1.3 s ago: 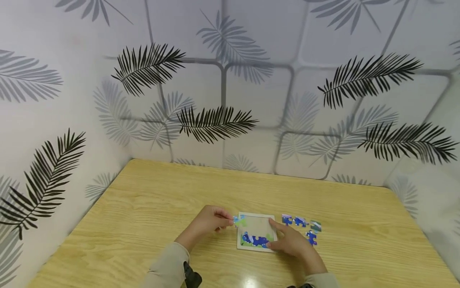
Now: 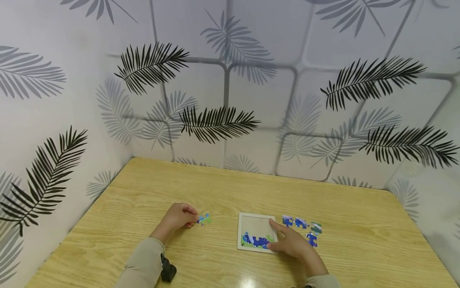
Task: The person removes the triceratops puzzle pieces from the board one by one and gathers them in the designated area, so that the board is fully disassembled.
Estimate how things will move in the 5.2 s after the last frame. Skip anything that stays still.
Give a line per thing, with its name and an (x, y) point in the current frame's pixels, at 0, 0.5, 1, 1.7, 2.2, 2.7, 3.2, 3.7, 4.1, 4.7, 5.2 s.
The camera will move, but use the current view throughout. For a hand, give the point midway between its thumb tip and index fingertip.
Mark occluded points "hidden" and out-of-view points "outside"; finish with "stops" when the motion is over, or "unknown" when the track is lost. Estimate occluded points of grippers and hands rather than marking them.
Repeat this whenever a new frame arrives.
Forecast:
blue and green corner puzzle piece: (247, 238) (247, 238) (247, 238) (247, 239) (247, 239) (247, 238) (245, 238) (239, 234) (225, 223) (219, 216) (219, 217)
left hand: (202, 211) (230, 219) (247, 226) (247, 232) (247, 231) (247, 229) (244, 224) (238, 219) (226, 210) (222, 205) (224, 205)

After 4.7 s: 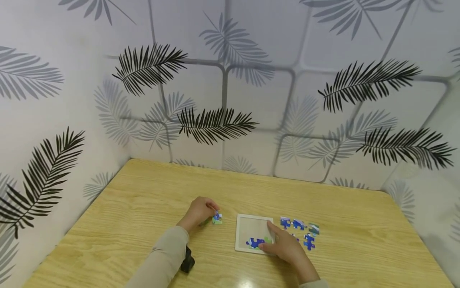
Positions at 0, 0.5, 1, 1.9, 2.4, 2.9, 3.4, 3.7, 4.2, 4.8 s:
dark blue edge puzzle piece: (255, 243) (255, 243) (255, 243) (256, 243) (257, 244) (258, 243) (258, 243) (249, 240) (217, 233) (200, 235)
left hand: (220, 206) (222, 206) (241, 220) (250, 236) (250, 236) (250, 235) (251, 233) (243, 229) (214, 223) (198, 225)

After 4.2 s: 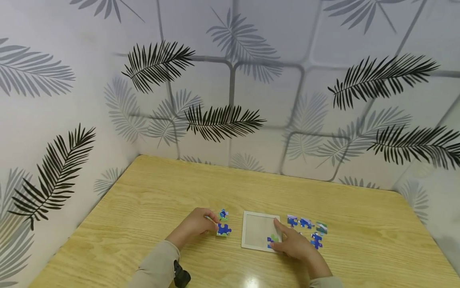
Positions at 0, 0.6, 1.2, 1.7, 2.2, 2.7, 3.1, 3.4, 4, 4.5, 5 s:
dark blue edge puzzle piece: (224, 230) (206, 232) stops
green, blue and purple corner puzzle piece: (273, 240) (273, 240) (273, 240) (273, 240) (273, 240) (273, 242) (273, 241) (273, 241) (274, 241) (255, 232) (230, 224)
left hand: (221, 220) (204, 222) (206, 219) (236, 224) (261, 229) (267, 233) (268, 235) (268, 234) (268, 232) (253, 222) (230, 214)

